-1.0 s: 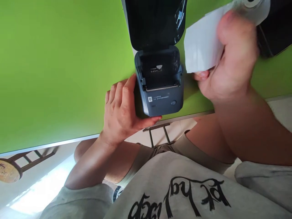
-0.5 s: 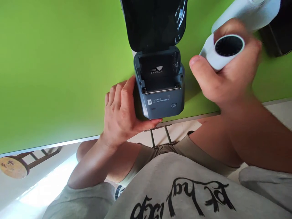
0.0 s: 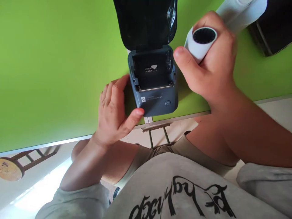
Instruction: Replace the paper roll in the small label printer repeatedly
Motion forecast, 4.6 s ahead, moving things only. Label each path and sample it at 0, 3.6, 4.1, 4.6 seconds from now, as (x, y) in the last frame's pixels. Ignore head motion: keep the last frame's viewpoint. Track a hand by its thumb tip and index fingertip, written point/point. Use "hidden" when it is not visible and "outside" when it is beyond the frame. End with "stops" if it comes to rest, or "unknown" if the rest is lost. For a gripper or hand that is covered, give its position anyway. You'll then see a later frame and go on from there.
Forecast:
thin paper roll with wide black core: (201, 44) (194, 47) stops
thick white paper roll with narrow core: (238, 11) (238, 1) (236, 4) (232, 10)
left hand: (146, 116)/(136, 76) (105, 47)/(99, 44) (112, 80)/(105, 96) (120, 49)/(114, 31)
right hand: (176, 48)/(189, 52) (221, 28)/outside (216, 28)/outside (215, 32)/outside

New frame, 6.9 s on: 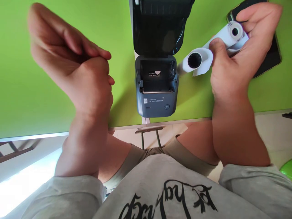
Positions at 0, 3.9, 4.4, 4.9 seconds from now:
thick white paper roll with narrow core: (227, 37) (138, 35) (165, 33) hidden
right hand: (216, 49)/(227, 29) (155, 49)/(157, 48) (160, 49)/(160, 22) unknown

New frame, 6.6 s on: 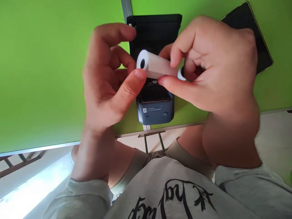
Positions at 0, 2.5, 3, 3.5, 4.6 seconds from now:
thick white paper roll with narrow core: (156, 66) hidden (160, 108) stops
right hand: (158, 81)/(169, 70) outside (165, 76)/(163, 60) (161, 90)/(157, 67) (172, 91)/(165, 74)

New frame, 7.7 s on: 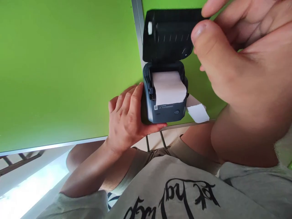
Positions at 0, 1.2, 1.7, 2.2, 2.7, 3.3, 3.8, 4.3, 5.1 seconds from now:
thin paper roll with wide black core: (195, 108) (195, 108) (195, 108) (195, 108) (199, 98) (203, 87) (209, 74) (219, 48) (168, 75)
thick white paper roll with narrow core: (168, 84) (257, 34) (240, 43) (233, 41) stops
right hand: (164, 75)/(159, 46) (244, 32)/(232, 16) (208, 45)/(215, 41) unknown

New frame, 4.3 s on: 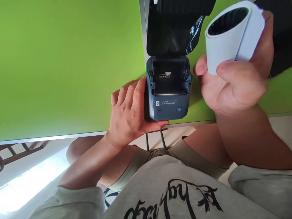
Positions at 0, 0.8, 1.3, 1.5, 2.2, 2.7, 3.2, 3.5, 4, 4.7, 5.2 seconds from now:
thin paper roll with wide black core: (229, 40) (171, 70) (166, 77) (166, 79) (170, 90) (172, 105) (170, 101) stops
left hand: (172, 127)/(149, 78) (171, 123)/(146, 80) (170, 123)/(147, 79) (171, 124)/(147, 76) (166, 123)/(165, 99) (165, 123)/(165, 99) (167, 121)/(161, 87) (170, 125)/(151, 72) (170, 127)/(149, 73) (169, 127)/(152, 76) (171, 126)/(149, 77)
right hand: (210, 70)/(233, 49) (173, 83)/(180, 77) (177, 72)/(178, 77) (177, 81)/(178, 85) (191, 60)/(196, 42) (211, 53)/(202, 37) (169, 92)/(163, 66) (171, 84)/(168, 61) (182, 64)/(174, 58) (191, 57)/(175, 50) (187, 82)/(186, 53)

